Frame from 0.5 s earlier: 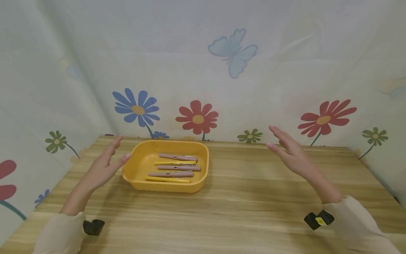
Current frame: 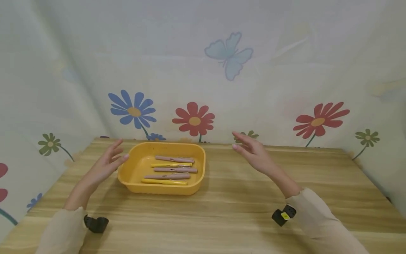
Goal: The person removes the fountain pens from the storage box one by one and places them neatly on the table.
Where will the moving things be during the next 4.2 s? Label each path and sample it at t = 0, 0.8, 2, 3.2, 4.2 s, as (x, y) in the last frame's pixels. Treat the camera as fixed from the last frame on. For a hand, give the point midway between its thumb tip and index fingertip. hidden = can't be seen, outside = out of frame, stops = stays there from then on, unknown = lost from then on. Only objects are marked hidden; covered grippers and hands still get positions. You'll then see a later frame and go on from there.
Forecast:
pink fountain pen: (174, 159) (174, 159) (173, 159) (176, 153) (247, 149)
left hand: (123, 147) (131, 156) (131, 160) stops
right hand: (229, 139) (196, 146) (174, 153) (187, 152) (252, 150)

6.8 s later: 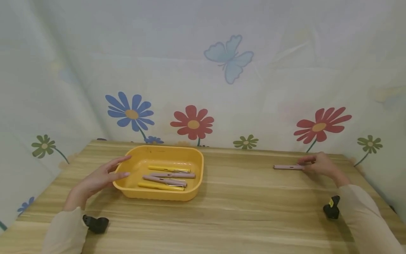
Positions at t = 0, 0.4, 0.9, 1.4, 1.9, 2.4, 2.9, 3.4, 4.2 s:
right hand: (293, 164) (291, 155) (278, 150) (254, 151) (225, 152) (197, 152) (174, 160) (170, 166) (177, 167)

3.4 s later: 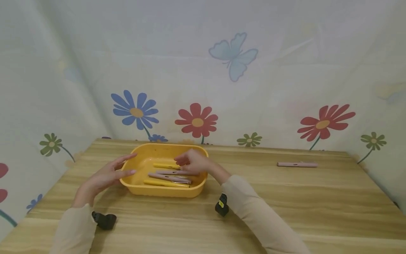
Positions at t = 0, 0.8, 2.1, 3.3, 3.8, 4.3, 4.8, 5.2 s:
yellow fountain pen: (173, 167) (175, 165) (195, 153) (262, 152) (287, 155) (297, 164) (301, 170) (301, 171)
right hand: (175, 163) (182, 164) (203, 151) (269, 152) (293, 156) (301, 164) (303, 170) (302, 171)

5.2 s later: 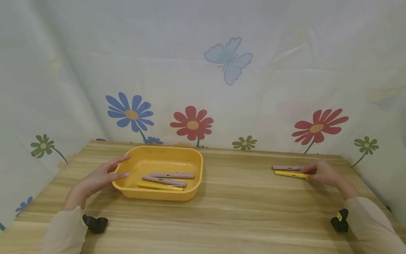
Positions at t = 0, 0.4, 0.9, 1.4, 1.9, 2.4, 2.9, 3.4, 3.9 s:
right hand: (296, 174) (295, 175) (294, 173) (292, 164) (270, 161) (246, 158) (218, 161) (196, 164) (180, 166)

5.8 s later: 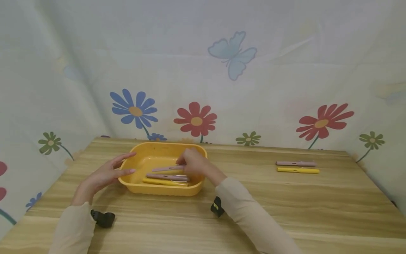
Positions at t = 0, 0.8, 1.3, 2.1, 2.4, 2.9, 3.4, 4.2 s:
pink fountain pen: (173, 168) (187, 157) (217, 152) (267, 156) (279, 159) (296, 166) (302, 174) (300, 177)
right hand: (179, 167) (195, 154) (225, 150) (272, 156) (283, 159) (298, 167) (305, 173) (300, 177)

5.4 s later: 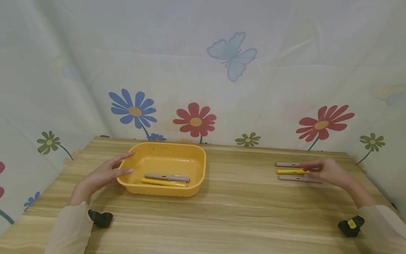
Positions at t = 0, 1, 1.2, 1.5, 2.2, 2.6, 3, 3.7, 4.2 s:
right hand: (295, 169) (247, 159) (237, 159) (217, 160) (181, 161) (172, 168) (170, 174) (172, 176) (176, 169)

